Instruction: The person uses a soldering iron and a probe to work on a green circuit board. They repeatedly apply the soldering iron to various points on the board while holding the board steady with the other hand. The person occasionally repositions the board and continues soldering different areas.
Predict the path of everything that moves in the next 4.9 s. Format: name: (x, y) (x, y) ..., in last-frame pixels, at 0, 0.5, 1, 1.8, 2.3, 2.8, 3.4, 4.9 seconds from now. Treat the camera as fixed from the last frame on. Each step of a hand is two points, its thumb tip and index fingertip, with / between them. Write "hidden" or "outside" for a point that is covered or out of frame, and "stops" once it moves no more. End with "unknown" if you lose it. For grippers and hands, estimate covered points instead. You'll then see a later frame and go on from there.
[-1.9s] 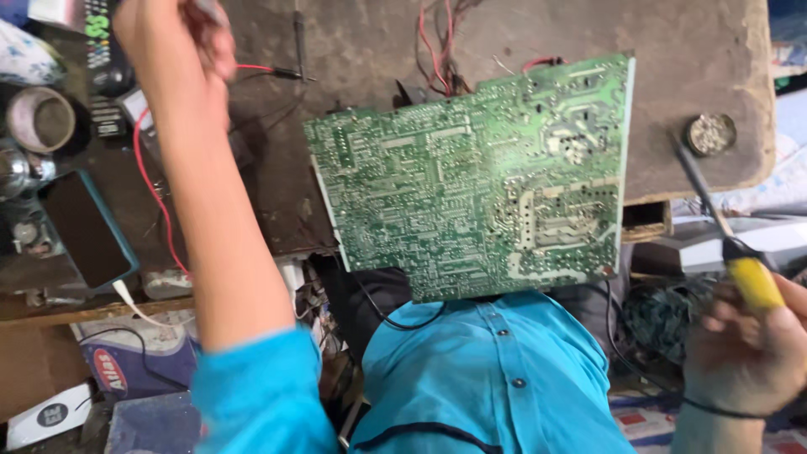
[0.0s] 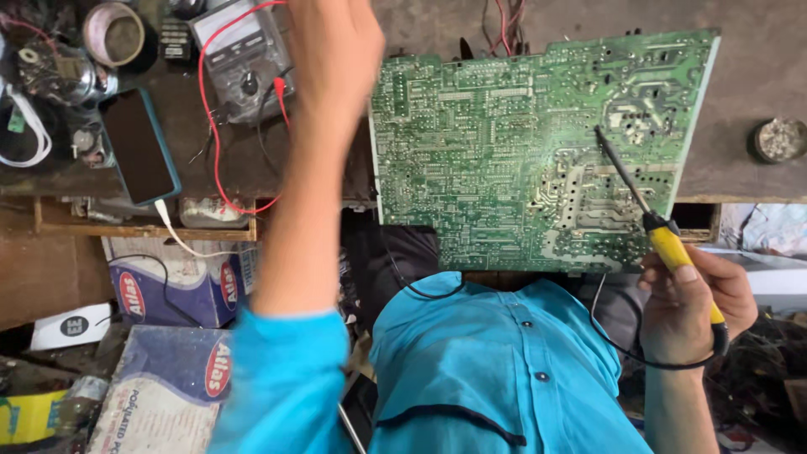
yellow-handled soldering iron: (664, 242) (665, 243) (651, 246) (664, 248) (650, 247) (647, 247) outside (647, 252)
black multimeter probe: (365, 2) (365, 2) (441, 62) (539, 138) (543, 141) (546, 141) (507, 140) (521, 155)
right hand: (688, 269)/(685, 265) (687, 270)/(682, 265) (674, 270)/(672, 262) (689, 278)/(686, 262) (675, 274)/(672, 262) (671, 273)/(668, 259) outside (665, 275)/(671, 265)

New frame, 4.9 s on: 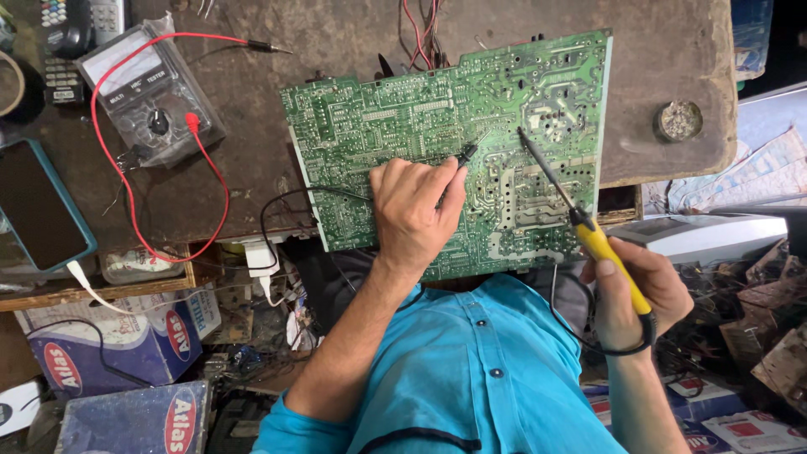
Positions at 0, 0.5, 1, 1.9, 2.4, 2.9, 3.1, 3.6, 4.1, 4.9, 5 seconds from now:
yellow-handled soldering iron: (590, 237) (587, 242) (555, 246) (555, 246) (592, 236) (603, 224) (606, 221) stops
right hand: (609, 257)/(613, 247) (600, 262)/(612, 251) (556, 275)/(571, 259) (555, 273)/(572, 258) (611, 260)/(614, 249) (630, 242)/(616, 228) (630, 240)/(619, 226) (642, 239)/(634, 224) (636, 241)/(626, 226) stops

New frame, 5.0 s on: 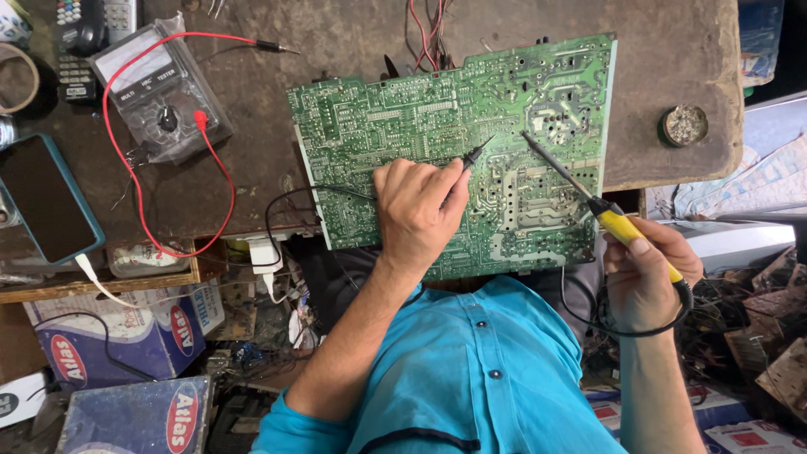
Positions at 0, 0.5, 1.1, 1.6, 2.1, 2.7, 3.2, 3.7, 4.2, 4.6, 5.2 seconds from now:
yellow-handled soldering iron: (615, 223) (664, 172) (641, 226) (608, 235) (586, 240) (591, 242) (590, 241) (590, 241) (605, 237) (604, 236) (591, 237)
right hand: (639, 242)/(633, 227) (709, 186)/(692, 175) (676, 249)/(665, 236) (628, 256)/(628, 248) (604, 262)/(608, 253) (602, 263)/(614, 255) (599, 267)/(613, 251) (596, 265)/(610, 248) (618, 260)/(626, 248) (626, 255)/(625, 243) (614, 259)/(612, 246)

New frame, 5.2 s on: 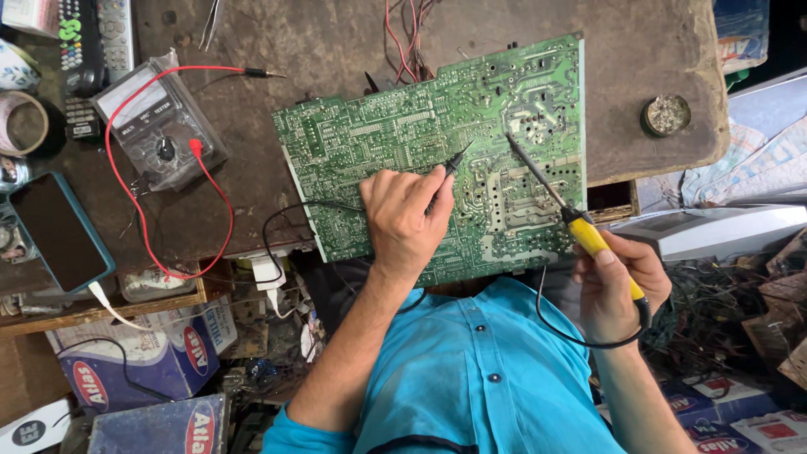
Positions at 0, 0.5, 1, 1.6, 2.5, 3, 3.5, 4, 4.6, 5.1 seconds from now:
yellow-handled soldering iron: (584, 232) (587, 231) (585, 230) (617, 232) (608, 227) (611, 224) (610, 225) (666, 223) (622, 244) (620, 226)
right hand: (609, 253)/(606, 239) (612, 250)/(609, 236) (610, 250)/(607, 236) (649, 254)/(641, 244) (637, 245)/(631, 233) (641, 243)/(633, 232) (638, 241)/(631, 230) (695, 248)/(686, 241) (652, 264)/(643, 253) (649, 244)/(641, 234)

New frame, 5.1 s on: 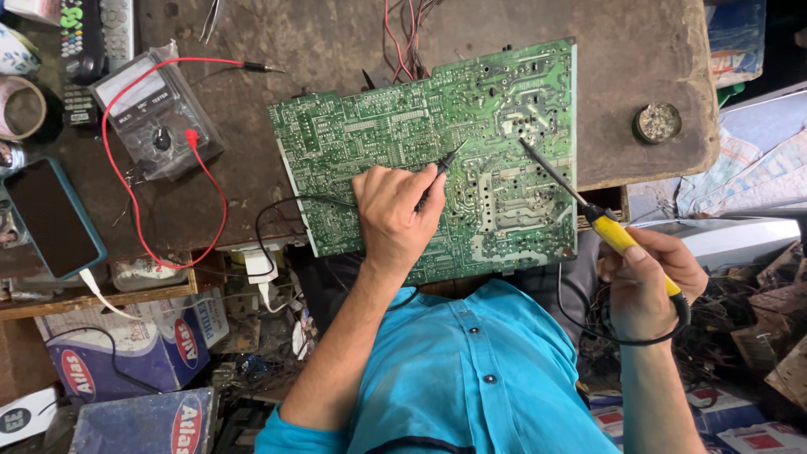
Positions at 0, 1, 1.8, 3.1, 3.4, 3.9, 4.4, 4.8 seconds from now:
yellow-handled soldering iron: (610, 231) (610, 230) (618, 246) (661, 233) (632, 236) (659, 227) (650, 242) (633, 222)
right hand: (638, 249)/(630, 240) (639, 249)/(628, 239) (648, 265)/(640, 255) (691, 259)/(680, 252) (667, 257)/(655, 247) (689, 254)/(680, 246) (677, 263)/(672, 254) (648, 245)/(662, 235)

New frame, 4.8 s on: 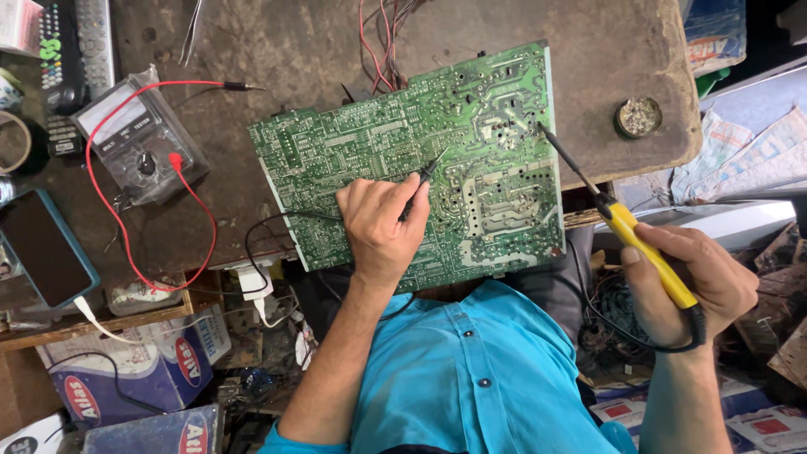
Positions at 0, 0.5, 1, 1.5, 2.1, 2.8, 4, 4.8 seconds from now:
yellow-handled soldering iron: (619, 219) (616, 220) (616, 220) (615, 220) (603, 225) (597, 229) (696, 190) (610, 230)
right hand: (634, 242)/(648, 230) (629, 242)/(644, 231) (630, 243)/(644, 230) (628, 243)/(642, 229) (614, 260)/(615, 236) (600, 276)/(599, 246) (719, 207)/(724, 199) (624, 254)/(638, 237)

